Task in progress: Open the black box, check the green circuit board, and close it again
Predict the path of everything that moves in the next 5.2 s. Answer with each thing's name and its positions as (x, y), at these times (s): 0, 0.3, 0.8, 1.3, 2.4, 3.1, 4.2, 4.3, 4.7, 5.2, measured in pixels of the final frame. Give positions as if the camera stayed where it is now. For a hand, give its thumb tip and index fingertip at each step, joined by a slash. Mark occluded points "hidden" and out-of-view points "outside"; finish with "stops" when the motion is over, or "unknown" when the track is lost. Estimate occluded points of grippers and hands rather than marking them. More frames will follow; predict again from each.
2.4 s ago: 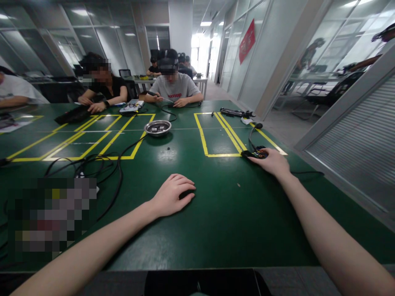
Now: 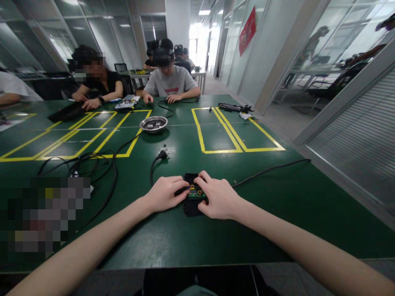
green circuit board with black power cord: (196, 192) (195, 187) (198, 208) (198, 198) (198, 196) (198, 197) (198, 198) (200, 199) (200, 200) hidden
black plastic box base: (194, 208) (199, 205) (199, 205) (199, 205) (199, 199) (198, 199) (197, 201) stops
black plastic box lid: (193, 178) (193, 178) (193, 178) (193, 178) (193, 178) (193, 178) (197, 183) (199, 184) (201, 186) (199, 196)
left hand: (188, 190)/(188, 190) (186, 188)/(186, 188) (183, 207)/(181, 210) (183, 200)/(184, 202) (184, 196)/(186, 197) (186, 193)/(185, 194) (192, 206)/(190, 191) (192, 207)/(191, 192) (192, 207)/(185, 199) (192, 207)/(182, 201)
right hand: (201, 201)/(195, 188) (214, 180)/(212, 182) (214, 199)/(218, 202) (213, 190)/(213, 196) (214, 190)/(212, 197) (210, 187)/(210, 192) (207, 185)/(202, 180) (208, 187)/(202, 181) (208, 192)/(199, 188) (208, 208)/(205, 196)

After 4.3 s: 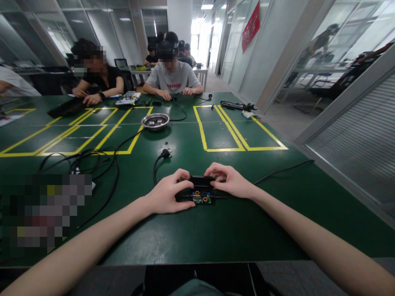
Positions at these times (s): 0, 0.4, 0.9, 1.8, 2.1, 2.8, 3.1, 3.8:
black plastic box lid: (201, 182) (203, 184) (202, 194) (199, 193) (200, 191) (199, 190) stops
left hand: (194, 205)/(193, 190) (194, 204)/(186, 197) (194, 205)/(184, 199) (197, 201)/(191, 194) (197, 197)/(193, 188) (198, 196)/(195, 187) (200, 197)/(196, 188) (198, 199)/(192, 189)
right hand: (210, 185)/(204, 179) (210, 190)/(201, 186) (210, 206)/(207, 194) (200, 202)/(195, 191) (198, 201)/(198, 188) (199, 196)/(198, 187) (205, 192)/(196, 185) (203, 196)/(201, 190)

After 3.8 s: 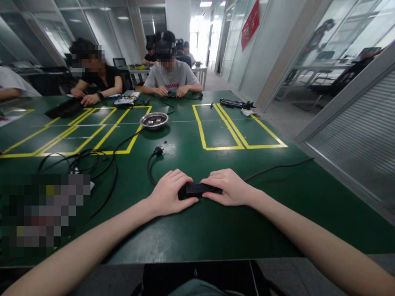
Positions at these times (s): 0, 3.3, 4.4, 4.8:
green circuit board with black power cord: hidden hidden (256, 150) (215, 190)
black plastic box base: (197, 193) (274, 149) (258, 154) (210, 199)
black plastic box lid: (196, 187) (274, 144) (247, 151) (202, 182)
left hand: (198, 198)/(192, 188) (191, 191)/(196, 185) (192, 191)/(196, 185) (194, 193)/(199, 182)
right hand: (203, 194)/(201, 189) (268, 145)/(273, 147) (242, 156)/(246, 154) (209, 202)/(204, 191)

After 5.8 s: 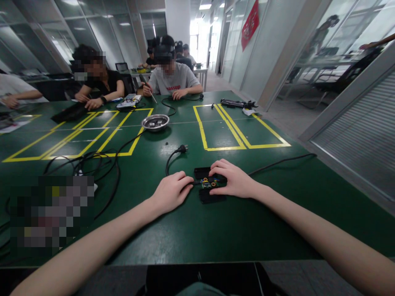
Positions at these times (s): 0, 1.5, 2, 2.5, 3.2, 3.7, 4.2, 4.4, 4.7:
green circuit board with black power cord: (209, 183) (213, 192) (210, 187) stops
black plastic box lid: (204, 173) (206, 169) (206, 169) (206, 169) (206, 169) (209, 175) (213, 178) stops
left hand: (191, 185)/(192, 184) (193, 194)/(195, 193) (191, 190)/(194, 189) (191, 190)/(199, 185) (192, 188)/(200, 186) (193, 193)/(201, 185) (192, 194)/(202, 187) stops
right hand: (209, 193)/(210, 180) (222, 189)/(230, 194) (220, 184)/(226, 189) (219, 182)/(226, 188) (220, 180)/(211, 169) (216, 179)/(214, 179) (215, 182)/(207, 179) stops

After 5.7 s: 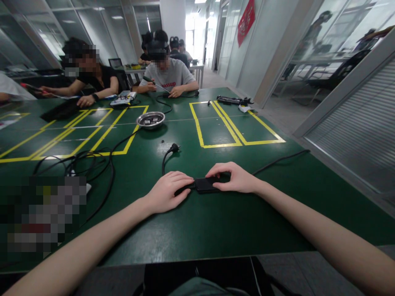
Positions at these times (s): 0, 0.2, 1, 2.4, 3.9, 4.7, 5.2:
black plastic box base: (208, 191) (208, 191) (209, 190) (202, 193) (199, 190) (272, 136) (264, 141)
black plastic box lid: (207, 184) (207, 184) (209, 184) (202, 188) (199, 185) (274, 130) (265, 137)
left hand: (190, 190)/(197, 184) (190, 190)/(197, 184) (190, 192)/(200, 184) (202, 198)/(199, 185) (200, 193)/(193, 186) (192, 191)/(197, 176) (192, 191)/(197, 178)
right hand: (212, 187)/(205, 180) (211, 195)/(203, 181) (214, 195)/(206, 183) (203, 196)/(202, 185) (201, 195)/(196, 184) (263, 132)/(269, 127) (256, 141)/(264, 132)

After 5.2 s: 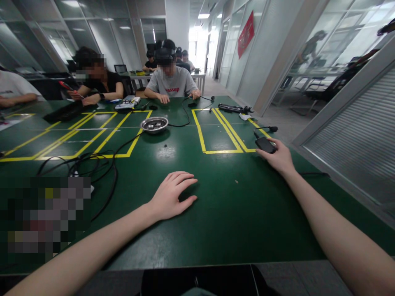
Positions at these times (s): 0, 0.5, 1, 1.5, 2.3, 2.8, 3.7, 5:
green circuit board with black power cord: hidden hidden (263, 151) (266, 149) (264, 149) (264, 149) (260, 151) (204, 189)
black plastic box base: (265, 149) (264, 152) (263, 155) (265, 154) (264, 153) (264, 153) (257, 155) (202, 203)
black plastic box lid: (265, 145) (266, 144) (266, 144) (270, 147) (259, 147) (259, 148) (249, 151) (194, 176)
left hand: (194, 196)/(199, 182) (194, 197)/(199, 183) (194, 197)/(198, 185) (195, 198)/(198, 186) (194, 198)/(197, 191) (194, 199)/(196, 193) (194, 198)/(196, 195) (193, 197)/(197, 182)

